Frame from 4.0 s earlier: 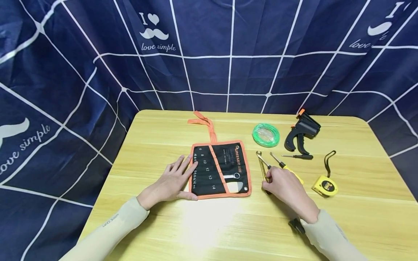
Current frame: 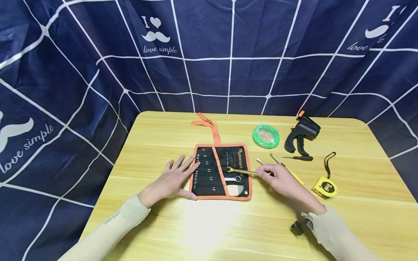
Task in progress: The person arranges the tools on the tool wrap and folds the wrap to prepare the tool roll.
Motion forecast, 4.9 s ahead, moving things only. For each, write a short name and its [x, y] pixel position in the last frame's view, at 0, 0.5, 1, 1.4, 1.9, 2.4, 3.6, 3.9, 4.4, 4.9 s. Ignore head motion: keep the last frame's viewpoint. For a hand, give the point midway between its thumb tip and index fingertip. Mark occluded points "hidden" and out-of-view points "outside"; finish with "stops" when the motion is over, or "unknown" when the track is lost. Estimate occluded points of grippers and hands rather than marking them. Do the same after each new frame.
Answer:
gold combination wrench: [243, 172] [238, 171] [235, 170] [237, 169] [237, 169] [237, 167] [229, 170] stops
right hand: [262, 174] [257, 172] [253, 169] [252, 171] [256, 170] [258, 166] [243, 171] [243, 170] [243, 169] [254, 162]

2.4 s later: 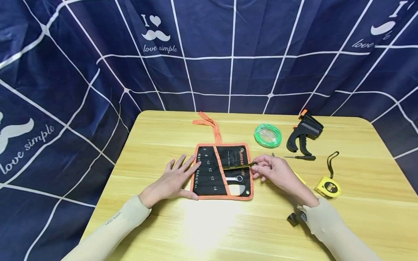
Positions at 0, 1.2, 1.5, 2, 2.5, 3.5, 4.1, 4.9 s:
gold combination wrench: [238, 167] [230, 170] stops
yellow-handled screwdriver: [266, 167] [266, 167] [266, 167] [266, 167] [266, 167] [266, 167] [266, 167] [275, 174]
right hand: [259, 166] [244, 171] [244, 170] [244, 169] [255, 162] [285, 167] [297, 179] [296, 188]

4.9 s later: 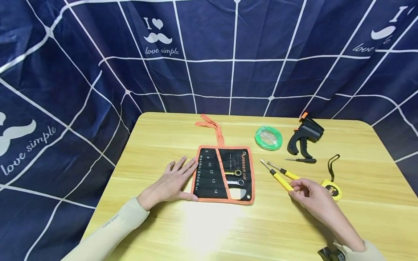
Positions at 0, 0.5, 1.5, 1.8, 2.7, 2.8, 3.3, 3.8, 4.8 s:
yellow-handled screwdriver: [278, 176] [276, 178] [277, 174] [275, 172] [250, 167] [247, 166] [244, 166] [239, 167] [234, 165]
right hand: [297, 191] [296, 191] [299, 180] [298, 177] [273, 167] [271, 167] [266, 166] [259, 167] [252, 166]

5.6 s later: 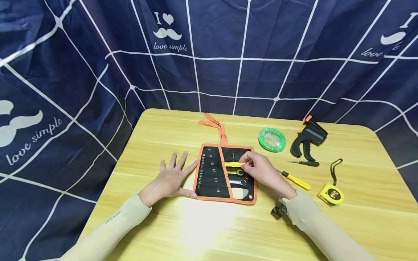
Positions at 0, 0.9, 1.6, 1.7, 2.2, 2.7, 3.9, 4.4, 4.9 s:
right hand: [249, 166] [243, 167] [243, 166] [244, 166] [246, 167] [251, 168] [300, 174] [306, 178] [305, 182]

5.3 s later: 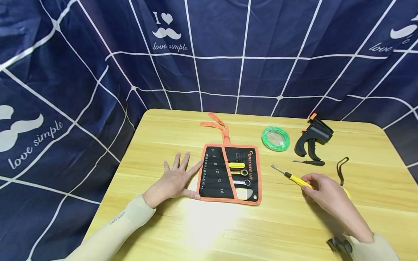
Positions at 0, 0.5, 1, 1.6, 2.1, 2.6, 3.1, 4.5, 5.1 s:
yellow-handled screwdriver: [293, 178] [288, 173] [279, 170] [271, 164] [261, 160] [252, 157] [247, 156] [236, 156] [235, 157]
right hand: [310, 185] [305, 179] [298, 175] [293, 166] [282, 159] [271, 156] [265, 155] [249, 155] [247, 157]

